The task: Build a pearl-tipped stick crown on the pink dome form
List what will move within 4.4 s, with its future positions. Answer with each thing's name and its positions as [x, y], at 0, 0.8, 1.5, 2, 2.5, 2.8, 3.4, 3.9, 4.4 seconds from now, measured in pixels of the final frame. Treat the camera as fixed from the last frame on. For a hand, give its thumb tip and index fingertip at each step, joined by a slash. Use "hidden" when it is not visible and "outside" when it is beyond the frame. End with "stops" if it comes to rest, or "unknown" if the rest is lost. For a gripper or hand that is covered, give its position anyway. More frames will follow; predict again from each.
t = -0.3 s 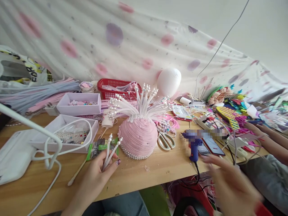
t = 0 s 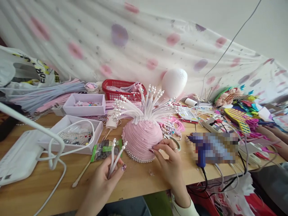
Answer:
bunch of pearl-tipped white sticks: [114, 160] [111, 155] [109, 159] [96, 158] [86, 158] [96, 174] [97, 166] [84, 147] [96, 147]
green and clear plastic packet: [105, 150] [105, 150] [105, 150] [105, 150] [105, 150] [105, 150] [103, 152] [106, 150] [109, 155]
left hand: [125, 163]/[122, 166] [121, 158]/[117, 163] [119, 163]/[115, 168] [105, 162]/[103, 165] [92, 164]/[94, 163] [104, 177]/[96, 185] [99, 169]/[99, 166] [90, 152]/[90, 152] [100, 147]/[102, 151]
right hand: [154, 147]/[154, 149] [162, 147]/[160, 147] [154, 152]/[153, 159] unknown

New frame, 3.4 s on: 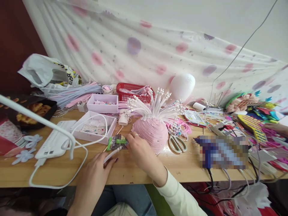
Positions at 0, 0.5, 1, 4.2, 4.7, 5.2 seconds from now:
bunch of pearl-tipped white sticks: [112, 155] [103, 138] [113, 138] [126, 137] [120, 139] [125, 132]
green and clear plastic packet: [118, 143] [119, 143] [123, 147] [185, 115] stops
left hand: [114, 158]/[113, 156] [108, 142]/[107, 142] [117, 138]/[117, 142] [130, 132]/[133, 139] [128, 131]/[127, 138] [131, 128]/[130, 134]
right hand: [131, 145]/[127, 142] [120, 154]/[125, 140] [135, 148]/[131, 143] [155, 141]/[162, 132] [158, 159]/[168, 147] [155, 163]/[162, 149]

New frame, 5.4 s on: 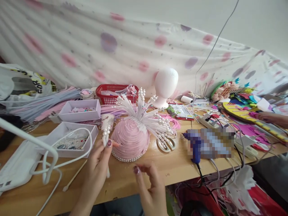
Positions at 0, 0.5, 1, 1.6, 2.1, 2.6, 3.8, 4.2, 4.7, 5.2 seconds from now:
bunch of pearl-tipped white sticks: [106, 147] [123, 154] [124, 153] [128, 150] [134, 148] [129, 151] [125, 167] [126, 166] [131, 152] [130, 151]
left hand: [112, 141]/[117, 146] [127, 147]/[134, 150] [129, 149]/[129, 149] [139, 157]/[138, 156] [144, 156]/[143, 156] [143, 157]/[140, 158] [137, 164]/[136, 166] [139, 164]/[137, 166] [142, 155]/[143, 155] [140, 152]/[142, 154]
right hand: [136, 170]/[134, 165] [129, 168]/[122, 171] [131, 168]/[129, 171] [142, 161]/[137, 162] [146, 162]/[143, 165] [146, 162]/[144, 164] [142, 163]/[146, 172] [143, 163]/[145, 173] [147, 158]/[148, 168] [146, 156]/[146, 164]

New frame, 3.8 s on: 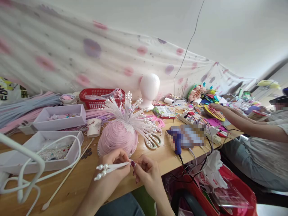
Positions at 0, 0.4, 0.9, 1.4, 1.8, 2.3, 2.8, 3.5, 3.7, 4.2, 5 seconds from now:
bunch of pearl-tipped white sticks: [115, 167] [116, 166] [120, 152] [119, 151] [111, 144] [114, 143] [123, 145] [115, 139] stops
left hand: [127, 163]/[126, 164] [128, 162]/[127, 164] [131, 152]/[132, 153] [129, 151]/[131, 152] [123, 145]/[121, 145] [124, 147]/[124, 141] [117, 149]/[124, 146] [111, 146]/[116, 139] [110, 146]/[118, 138] [110, 145]/[119, 135] [110, 145]/[120, 135]
right hand: [131, 161]/[136, 169] [132, 161]/[135, 169] [136, 154]/[138, 164] [135, 153]/[135, 161] [148, 140]/[148, 140] [146, 131]/[144, 132] [137, 127]/[135, 129] [137, 126]/[134, 127] [137, 125]/[134, 126] [138, 124]/[135, 124] [138, 123]/[136, 125]

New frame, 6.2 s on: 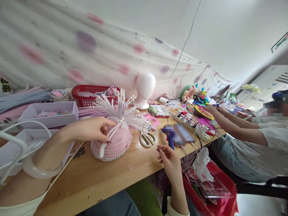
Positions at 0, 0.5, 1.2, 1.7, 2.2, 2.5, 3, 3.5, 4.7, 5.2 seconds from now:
bunch of pearl-tipped white sticks: [111, 133] [121, 129] [116, 135] [108, 138] [108, 139] [106, 138] [107, 139] [106, 138] [102, 140] [96, 144]
blue hot glue gun: [170, 134] [171, 134] [172, 155] [156, 158] [157, 157] [156, 160] [157, 157] [157, 162] [156, 166] [170, 134]
left hand: [109, 141]/[117, 137] [129, 138]/[129, 139] [127, 139]/[119, 138] [119, 144]/[112, 142] [118, 145]/[111, 143] [118, 143]/[110, 142] [119, 144]/[110, 143] [119, 143]/[110, 142] [116, 141]/[106, 143] [111, 143]/[106, 144]
right hand: [158, 147]/[157, 147] [166, 136]/[173, 138] [166, 157]/[156, 166] [156, 163]/[146, 171] [157, 161]/[146, 170] [155, 166]/[151, 178] [155, 160]/[146, 172] [157, 168]/[152, 180] [154, 172]/[146, 175] [166, 135]/[165, 140]

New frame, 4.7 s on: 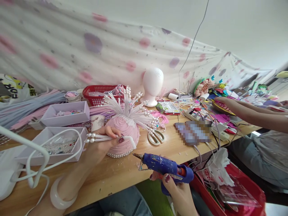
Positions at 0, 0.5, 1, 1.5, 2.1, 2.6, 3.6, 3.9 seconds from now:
bunch of pearl-tipped white sticks: [109, 138] [103, 141] [126, 163] [134, 169] [164, 152] [167, 142] [152, 118] [152, 119]
blue hot glue gun: [164, 166] [181, 133] stops
left hand: [122, 139]/[113, 140] [118, 141]/[113, 141] [131, 146]/[138, 137] [136, 151]/[141, 137] [143, 136]/[152, 136] [147, 117]/[149, 122] [148, 114]/[144, 114] [148, 114]/[144, 115]
right hand: [161, 172]/[154, 174] [175, 133]/[175, 139] [140, 168]/[129, 159] [135, 163]/[133, 155] [157, 150]/[155, 148] [165, 142]/[163, 144] [146, 119]/[145, 121] [145, 119]/[145, 122]

